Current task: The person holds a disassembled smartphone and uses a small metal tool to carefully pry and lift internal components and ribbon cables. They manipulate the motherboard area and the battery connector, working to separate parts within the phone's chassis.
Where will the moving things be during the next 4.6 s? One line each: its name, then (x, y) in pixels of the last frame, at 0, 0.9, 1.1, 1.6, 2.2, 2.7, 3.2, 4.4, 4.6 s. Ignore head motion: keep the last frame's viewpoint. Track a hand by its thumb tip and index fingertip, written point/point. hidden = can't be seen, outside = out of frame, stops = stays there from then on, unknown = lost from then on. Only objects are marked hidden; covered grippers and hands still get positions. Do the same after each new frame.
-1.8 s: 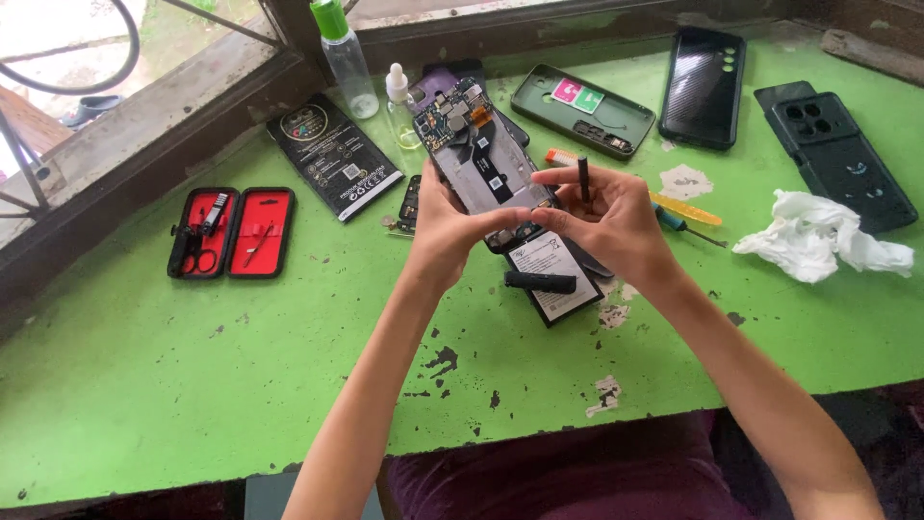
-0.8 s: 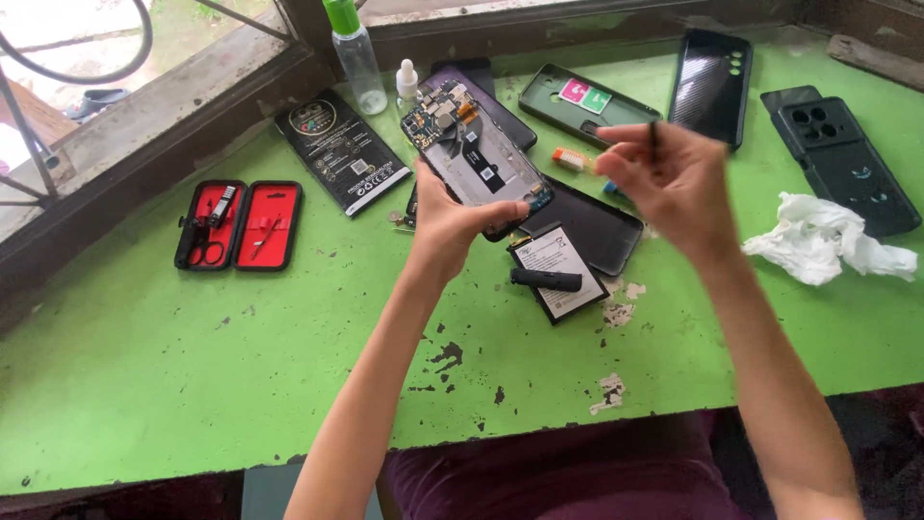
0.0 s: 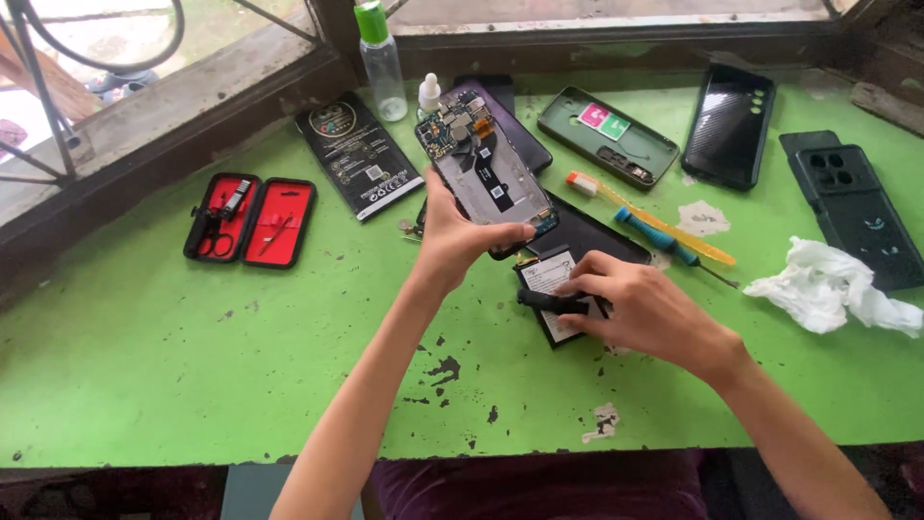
disassembled smartphone chassis: (485, 170) (524, 192) (531, 202) (539, 213) (541, 214) (542, 213) (540, 212) (548, 208) (548, 204)
black plastic speaker cover strip: (553, 303) (562, 281) (554, 283) (552, 290) (546, 286) (546, 288) (549, 286) (566, 286) (570, 280)
small black-handled metal tool: hidden (614, 304) (610, 311) (598, 314) (597, 315) (593, 309) (600, 303) hidden hidden
left hand: (521, 228)/(463, 166) (551, 259)/(503, 176) (551, 266)/(510, 177) (554, 272)/(523, 184) (551, 222)/(524, 179) (550, 226)/(523, 181) (549, 254)/(521, 179) (550, 299)/(530, 182) (550, 294)/(528, 182)
right hand: (562, 323)/(569, 298) (586, 289)/(584, 280) (584, 290)/(580, 282) (591, 288)/(567, 281) (583, 293)/(569, 283) (580, 291)/(568, 279) (581, 291)/(570, 278) (587, 291)/(593, 271) (590, 286)/(597, 256)

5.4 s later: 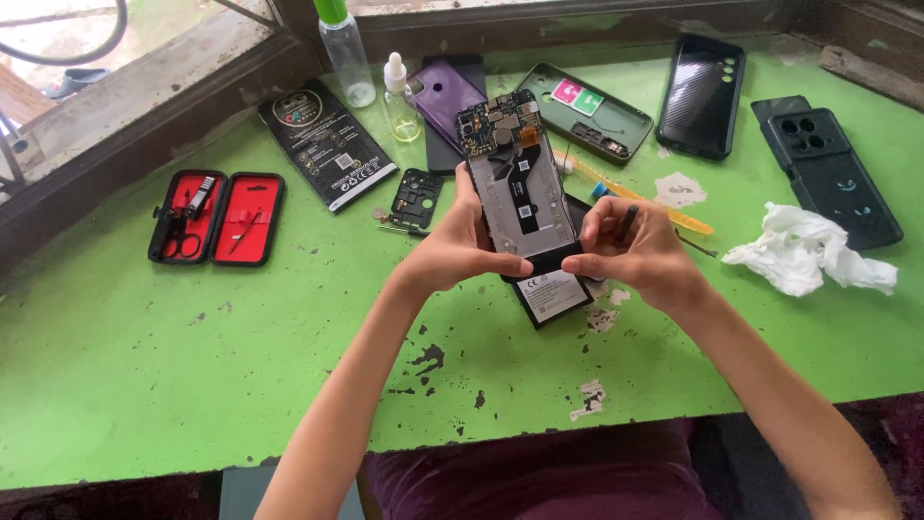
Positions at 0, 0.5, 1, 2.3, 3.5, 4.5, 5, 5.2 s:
small black-handled metal tool: (627, 224) (624, 217) (616, 217) (626, 215) (648, 238) stops
left hand: (525, 271)/(472, 158) (528, 270)/(467, 159) (547, 253)/(495, 157) (546, 251)/(481, 168) (549, 260)/(503, 154) (535, 285)/(504, 144) (538, 289)/(509, 145) (539, 282)/(510, 149)
right hand: (558, 273)/(578, 244) (566, 260)/(579, 227) (563, 256)/(579, 218) (566, 243)/(595, 213) (573, 269)/(575, 233) (581, 281)/(591, 249) stops

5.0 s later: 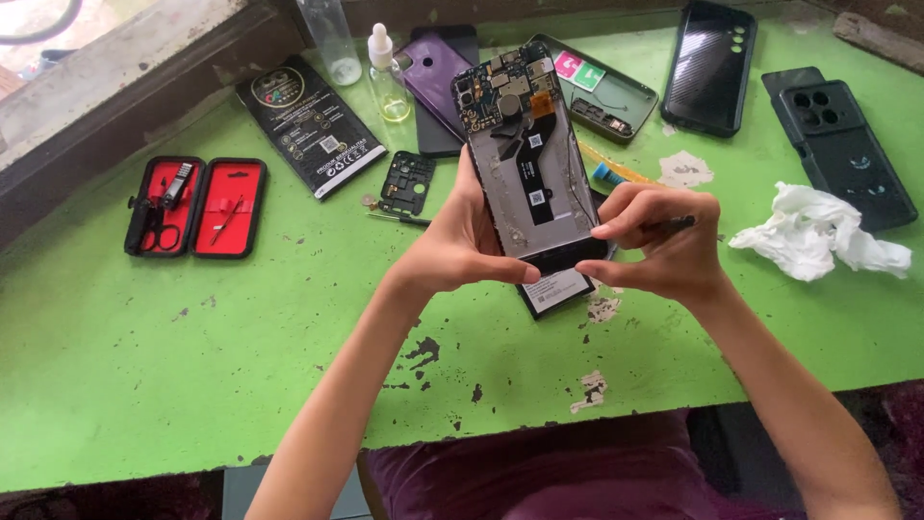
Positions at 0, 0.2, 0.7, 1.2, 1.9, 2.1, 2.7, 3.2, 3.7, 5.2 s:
disassembled smartphone chassis: (530, 159) (529, 158) (532, 162) (531, 160) (528, 157) (531, 155) (531, 150) (511, 137) (472, 120) (456, 111)
black plastic speaker cover strip: (563, 259) (562, 257) (563, 261) (563, 257) (559, 252) (561, 251) (562, 246) (550, 230) (521, 203) (513, 188)
small black-handled metal tool: (664, 225) (660, 228) (665, 232) (664, 228) (655, 212) (659, 213) (651, 215) (640, 193) (613, 203) (579, 208)
left hand: (537, 279)/(504, 124) (537, 272)/(505, 128) (536, 274)/(513, 131) (536, 272)/(507, 132) (534, 282)/(497, 125) (534, 280)/(503, 122) (540, 260)/(499, 120) (532, 241)/(481, 115) (514, 218)/(460, 117) (482, 200)/(422, 99)
right hand: (583, 265)/(599, 238) (581, 266)/(595, 240) (578, 273)/(593, 244) (580, 269)/(597, 241) (580, 261)/(597, 230) (583, 260)/(599, 232) (576, 256)/(591, 231) (581, 250)/(584, 209) (593, 198)/(589, 185) (569, 217)/(569, 209)

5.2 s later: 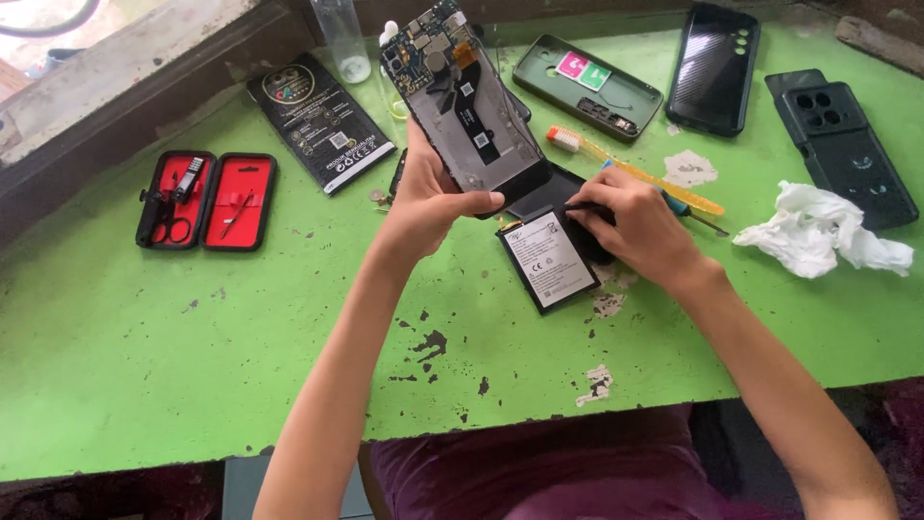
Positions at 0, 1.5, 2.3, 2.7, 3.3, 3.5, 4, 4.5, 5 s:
disassembled smartphone chassis: (465, 110) (483, 124) (495, 132) stops
black plastic speaker cover strip: (520, 186) (534, 198) (550, 204) stops
small black-handled metal tool: (585, 207) (631, 193) (604, 200) (599, 204) (601, 203) (602, 207) (605, 217) (595, 232) (591, 224)
left hand: (489, 198)/(431, 98) (519, 217)/(467, 108) (532, 215)/(458, 126) (544, 222)/(463, 129) (541, 221)/(465, 133) (548, 222)/(462, 139) (535, 221)/(449, 145) (556, 224)/(462, 142) (554, 230)/(458, 153)
right hand: (574, 216)/(574, 208) (590, 197)/(587, 193) (576, 199)/(574, 198) (570, 200)/(570, 199) (568, 201)/(569, 200) (570, 198)/(570, 198) (574, 198)/(576, 196) (579, 212)/(579, 209) (574, 209)/(577, 208)

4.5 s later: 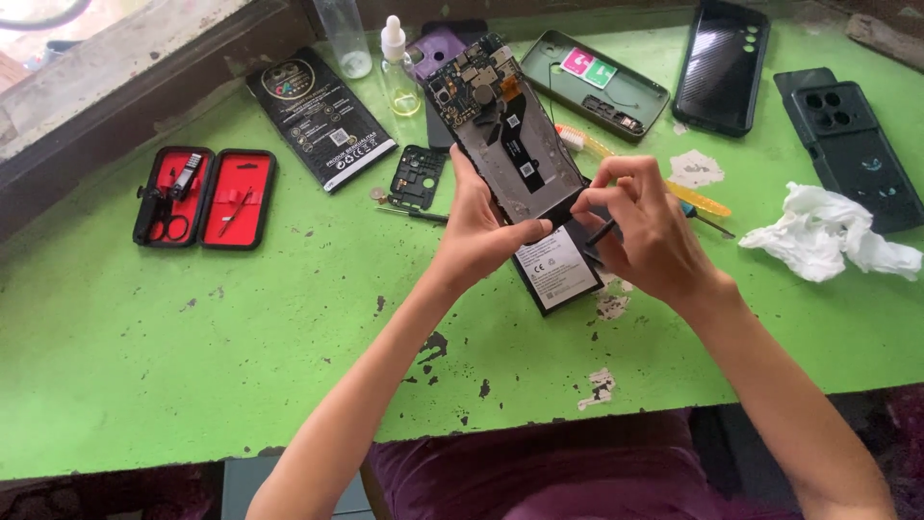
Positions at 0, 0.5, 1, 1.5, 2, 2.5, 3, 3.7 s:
disassembled smartphone chassis: (508, 139) (506, 134) (504, 147) (506, 153) (512, 157) (515, 161) stops
black plastic speaker cover strip: (556, 212) (554, 212) (562, 214) (563, 214) (566, 220) (556, 238) (558, 249) (553, 242)
small black-handled metal tool: (601, 234) (596, 226) (619, 211) (614, 207) (616, 213) (605, 234) (588, 241) (585, 228)
left hand: (561, 225)/(466, 141) (559, 231)/(461, 152) (539, 227)/(477, 155) (540, 224)/(480, 159) (558, 227)/(500, 159) (564, 232)/(508, 169) (571, 245)/(519, 171) (556, 229)/(489, 157)
right hand: (584, 213)/(584, 210) (579, 210)/(582, 209) (581, 201)/(587, 198) (580, 194)/(587, 194) (583, 196)/(585, 192) (562, 224)/(565, 228) (572, 233)/(573, 234) (575, 242)/(557, 216)

